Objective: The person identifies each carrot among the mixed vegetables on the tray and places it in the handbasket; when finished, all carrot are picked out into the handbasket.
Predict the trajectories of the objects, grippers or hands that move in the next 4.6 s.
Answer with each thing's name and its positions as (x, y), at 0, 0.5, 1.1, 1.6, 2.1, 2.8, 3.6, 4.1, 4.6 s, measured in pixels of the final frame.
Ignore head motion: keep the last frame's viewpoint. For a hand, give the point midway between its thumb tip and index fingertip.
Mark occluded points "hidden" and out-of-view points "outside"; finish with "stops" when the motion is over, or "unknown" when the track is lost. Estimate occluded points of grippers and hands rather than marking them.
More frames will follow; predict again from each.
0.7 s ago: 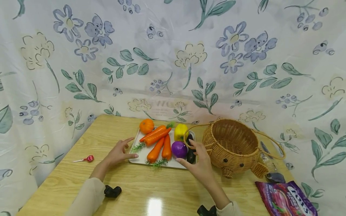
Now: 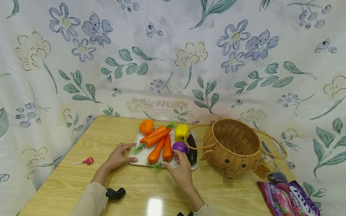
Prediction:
orange carrot with green top: (168, 149) (168, 149) (167, 148) (167, 147) (167, 146) (167, 148) (169, 149) (175, 149) (180, 146)
right hand: (164, 156) (163, 155) (162, 155) (161, 155) (160, 152) (161, 154) (168, 153) (174, 153) (183, 150)

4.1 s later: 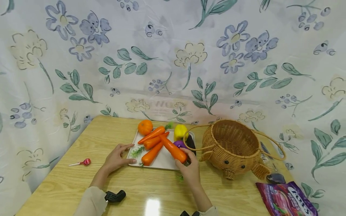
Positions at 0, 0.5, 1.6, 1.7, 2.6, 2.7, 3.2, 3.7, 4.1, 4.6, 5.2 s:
orange carrot with green top: (174, 150) (179, 148) (211, 133) (213, 132) (233, 126) (234, 126) (235, 128) (234, 128) (231, 129) (228, 131) (227, 134)
right hand: (173, 154) (182, 151) (216, 135) (218, 134) (237, 126) (238, 126) (239, 126) (238, 126) (233, 126) (228, 128) (225, 131)

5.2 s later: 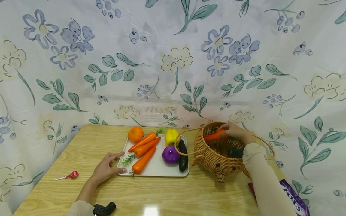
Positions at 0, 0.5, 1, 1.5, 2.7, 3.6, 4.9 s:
orange carrot with green top: (217, 136) (217, 139) (217, 143) (218, 146) stops
right hand: (216, 133) (215, 138) (216, 144) (218, 148) (212, 133) (158, 154) (134, 164)

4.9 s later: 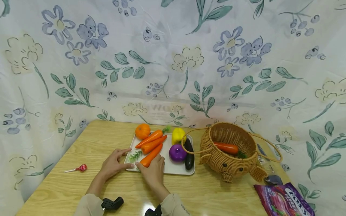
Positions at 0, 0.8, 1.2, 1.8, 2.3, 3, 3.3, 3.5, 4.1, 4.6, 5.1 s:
orange carrot with green top: (151, 156) (157, 154) (160, 154) (163, 155) (164, 156) (166, 157) (167, 161) (168, 164) (175, 158) (181, 153) (200, 143)
right hand: (143, 160) (150, 160) (154, 160) (158, 160) (160, 161) (164, 160) (166, 165) (168, 167) (176, 160) (184, 155) (202, 145)

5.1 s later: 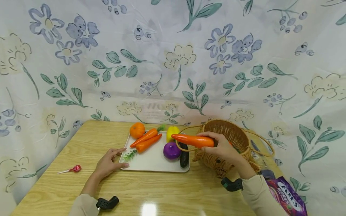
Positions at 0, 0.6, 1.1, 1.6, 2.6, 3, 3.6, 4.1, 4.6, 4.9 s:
orange carrot with green top: (194, 140) (218, 132) (226, 130) (224, 130) (219, 132) (218, 134) (218, 137) (218, 139) (219, 141) (220, 142)
right hand: (196, 143) (219, 133) (228, 131) (225, 131) (217, 132) (216, 135) (218, 136) (218, 139) (218, 139) (215, 133)

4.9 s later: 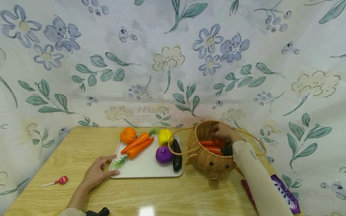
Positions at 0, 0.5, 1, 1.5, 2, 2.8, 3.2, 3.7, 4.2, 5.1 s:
orange carrot with green top: (140, 148) (140, 148) (140, 148) (140, 148) (140, 148) (141, 146) (145, 146) (146, 147) (146, 148) (155, 145)
right hand: (208, 134) (200, 125) (165, 137) (137, 154) (130, 151) (133, 148) (138, 150) (138, 152) (139, 154) (151, 149)

